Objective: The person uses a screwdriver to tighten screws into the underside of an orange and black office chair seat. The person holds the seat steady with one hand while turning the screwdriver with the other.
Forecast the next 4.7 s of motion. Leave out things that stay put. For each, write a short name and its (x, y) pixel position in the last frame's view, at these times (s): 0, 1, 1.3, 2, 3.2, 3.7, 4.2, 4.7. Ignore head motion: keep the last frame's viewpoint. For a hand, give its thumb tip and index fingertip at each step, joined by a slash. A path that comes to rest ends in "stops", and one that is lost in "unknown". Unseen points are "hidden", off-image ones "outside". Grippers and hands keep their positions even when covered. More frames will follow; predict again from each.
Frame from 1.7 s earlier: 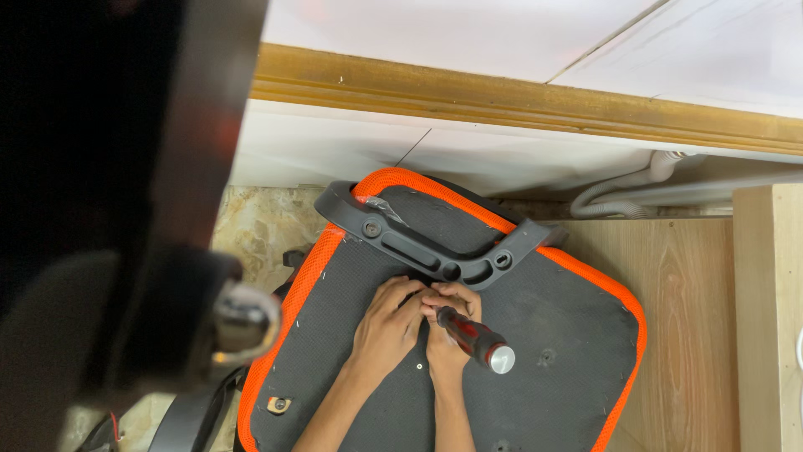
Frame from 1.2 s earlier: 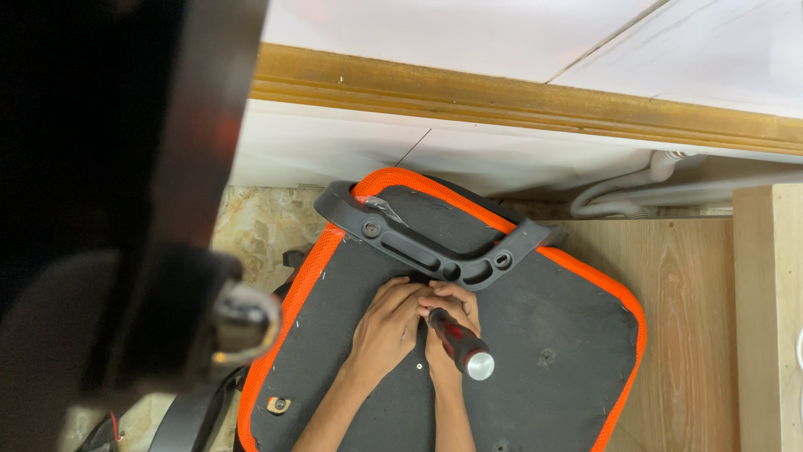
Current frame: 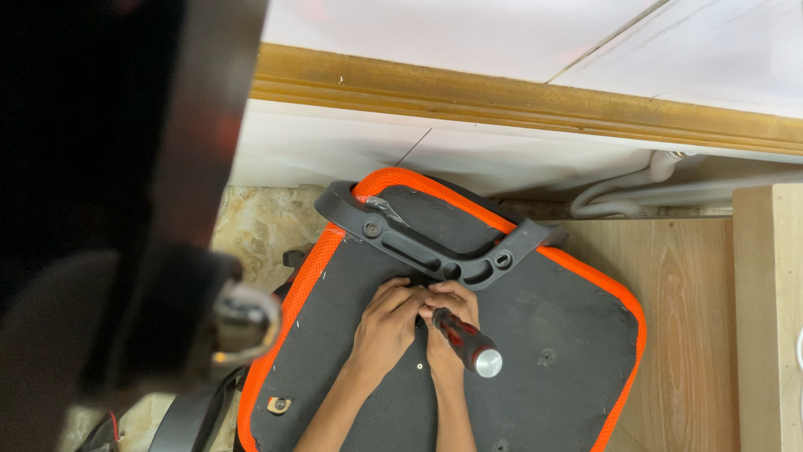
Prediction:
red and black screwdriver: (460, 336) (479, 334) (489, 338) (465, 339) (461, 339) (464, 330) (464, 334) (449, 323)
right hand: (418, 305)/(428, 300) (426, 308)/(442, 292) (432, 309)/(426, 293) (418, 308)/(425, 303) (420, 309)/(421, 304) (425, 307)/(435, 292) stops

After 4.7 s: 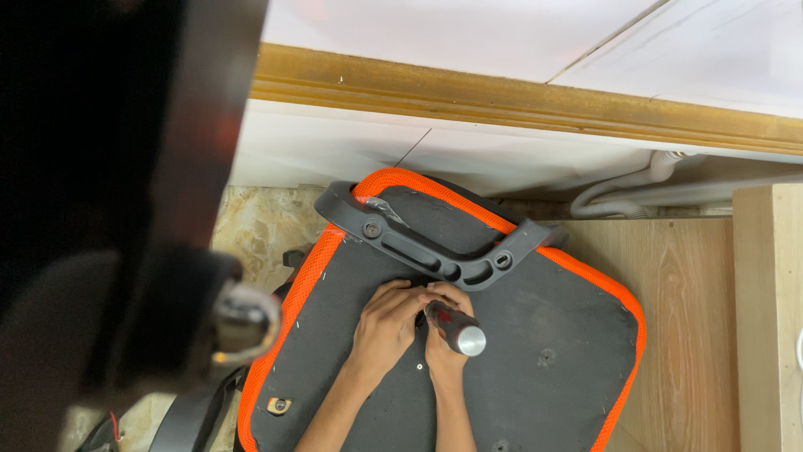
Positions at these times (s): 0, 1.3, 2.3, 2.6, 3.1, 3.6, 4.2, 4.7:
red and black screwdriver: (449, 323) (468, 331) (454, 325) (440, 325) (457, 340) (466, 341) (466, 331) (461, 326)

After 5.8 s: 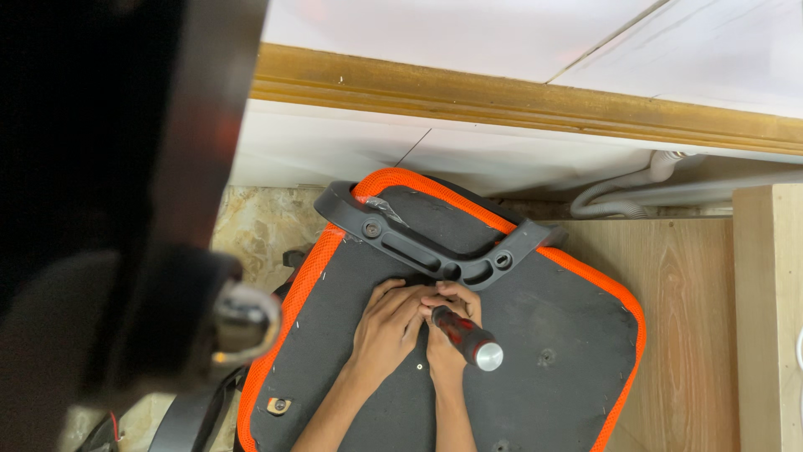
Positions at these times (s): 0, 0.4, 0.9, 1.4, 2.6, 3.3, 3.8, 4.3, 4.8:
right hand: (420, 307)/(422, 304) (421, 305)/(421, 302) (423, 305)/(423, 304) (423, 305)/(426, 305) (424, 308)/(426, 298) (424, 307)/(420, 303) (429, 309)/(435, 296) (429, 312)/(426, 301) (430, 306)/(436, 294)

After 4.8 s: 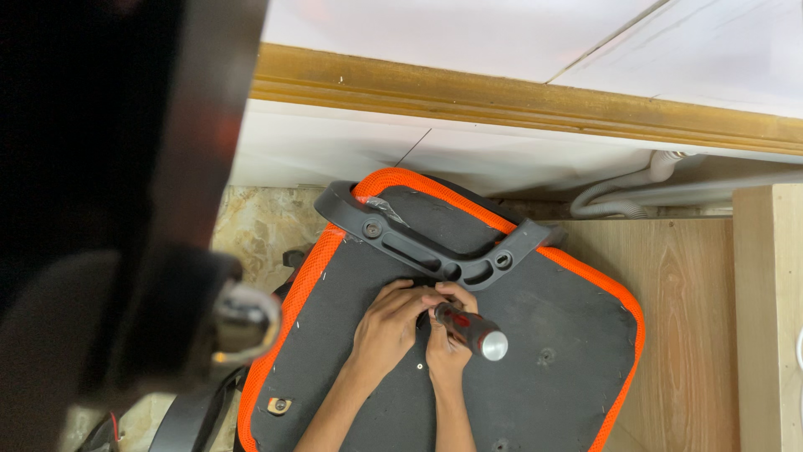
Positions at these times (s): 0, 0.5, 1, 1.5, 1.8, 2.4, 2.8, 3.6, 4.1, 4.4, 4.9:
red and black screwdriver: (464, 325) (469, 339) (460, 334) (467, 330) (464, 330) (466, 339) (457, 328) (454, 327) (479, 339) (453, 330) (440, 338)
right hand: (430, 306)/(436, 294) (424, 308)/(426, 304) (425, 305)/(425, 301) (428, 307)/(441, 293) (426, 309)/(438, 291) (424, 307)/(424, 302) (426, 306)/(437, 292) (422, 307)/(430, 299) (422, 309)/(434, 304) (425, 303)/(433, 292) (413, 311)/(418, 300)

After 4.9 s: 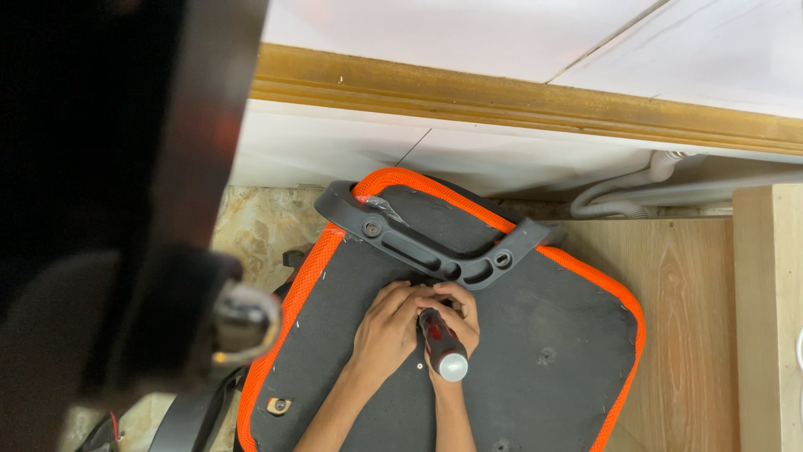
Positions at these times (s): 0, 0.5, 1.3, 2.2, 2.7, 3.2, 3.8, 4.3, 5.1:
red and black screwdriver: (439, 339) (444, 338) (459, 323) (451, 331) (454, 333) (469, 336) (480, 335) (469, 328) (452, 327)
right hand: (412, 312)/(418, 301) (420, 311)/(421, 302) (426, 308)/(434, 295) (422, 310)/(418, 303) (418, 305)/(426, 301) (423, 307)/(427, 303) (425, 309)/(429, 298) (428, 306)/(439, 292) (421, 305)/(422, 299)

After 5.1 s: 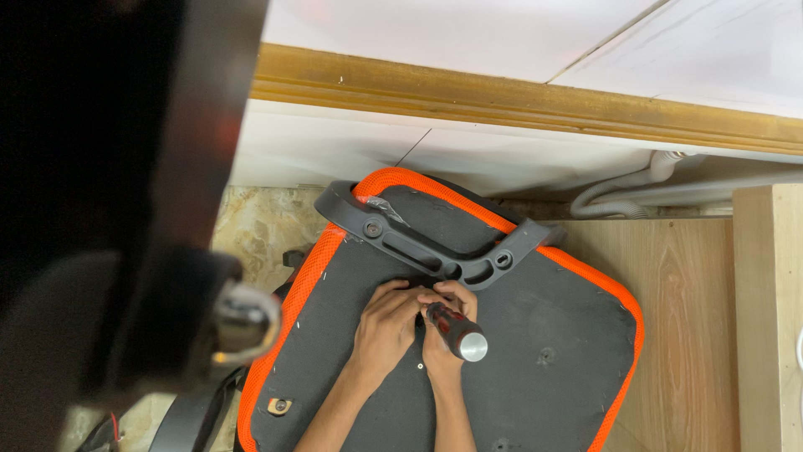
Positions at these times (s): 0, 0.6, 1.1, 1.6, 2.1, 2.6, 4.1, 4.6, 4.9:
red and black screwdriver: (452, 326) (460, 331) (455, 326) (451, 337) (469, 339) (484, 330) (476, 334) (468, 331) (462, 331)
right hand: (421, 304)/(422, 298) (427, 307)/(429, 295) (424, 306)/(430, 297) (420, 308)/(417, 304) (425, 310)/(422, 302) (432, 307)/(447, 293) (426, 306)/(434, 297) stops

